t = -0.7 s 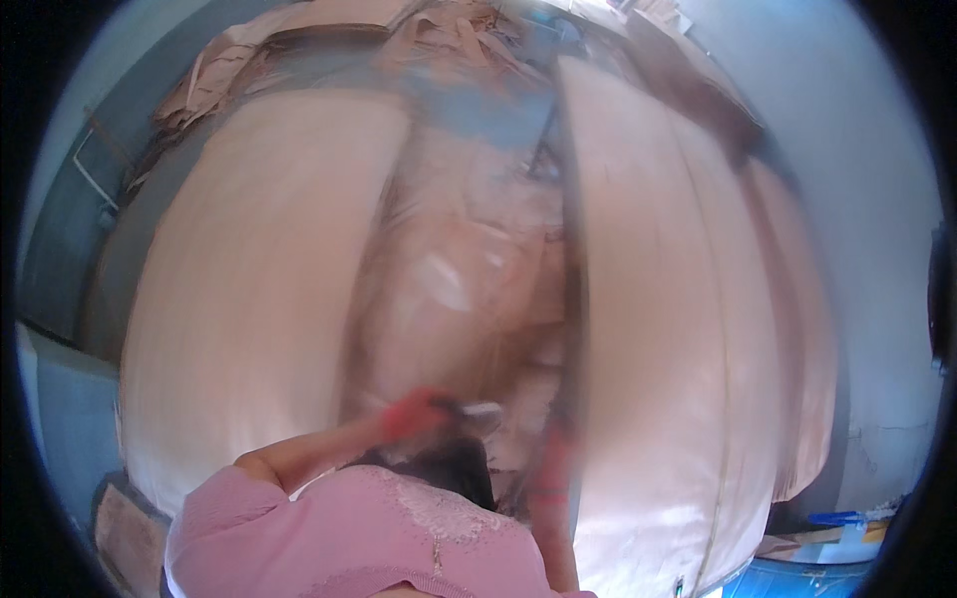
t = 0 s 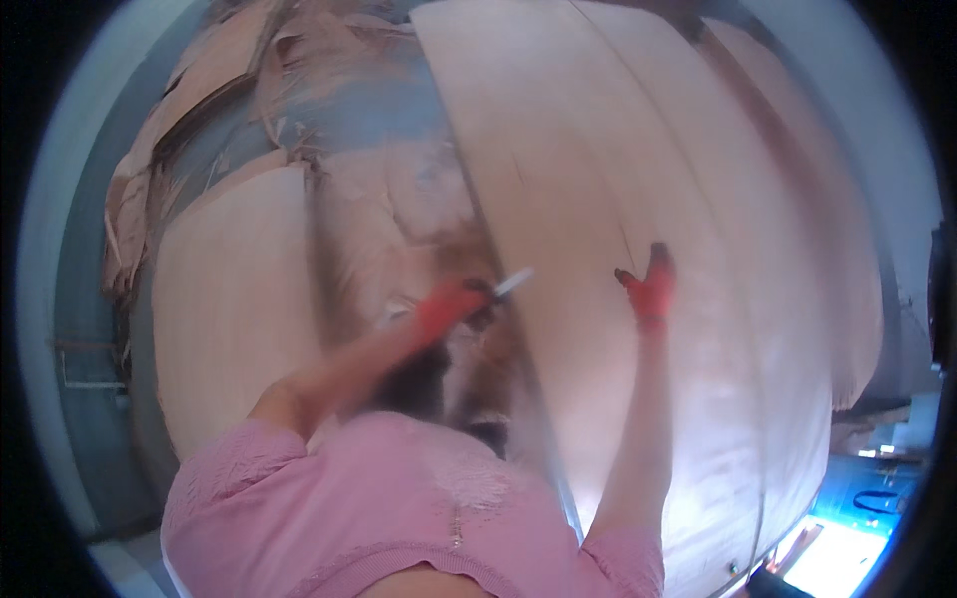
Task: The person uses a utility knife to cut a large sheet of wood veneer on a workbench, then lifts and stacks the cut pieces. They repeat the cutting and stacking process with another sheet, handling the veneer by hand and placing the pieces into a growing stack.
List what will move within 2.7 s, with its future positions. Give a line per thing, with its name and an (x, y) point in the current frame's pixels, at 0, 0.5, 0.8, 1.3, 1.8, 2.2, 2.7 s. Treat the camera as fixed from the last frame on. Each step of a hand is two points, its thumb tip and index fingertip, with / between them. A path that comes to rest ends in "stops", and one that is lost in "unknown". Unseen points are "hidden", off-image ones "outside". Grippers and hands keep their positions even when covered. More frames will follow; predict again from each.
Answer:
long white tape strip: (508, 284) (571, 254) (564, 252) (551, 201) (532, 209) (541, 239) (584, 350)
small piece of white tape: hidden hidden hidden (604, 277) (585, 231) (587, 209) (587, 209)
left hand: (491, 299)/(497, 300) (606, 239)/(603, 248) (604, 236)/(601, 244) (590, 180)/(584, 188) (569, 183)/(565, 185) (570, 255)/(570, 258) (639, 377)/(633, 380)
right hand: (623, 274)/(656, 246) (614, 284)/(631, 258) (609, 259)/(615, 233) (620, 220)/(622, 196) (590, 206)/(595, 189) (612, 221)/(620, 203) (641, 457)/(655, 446)

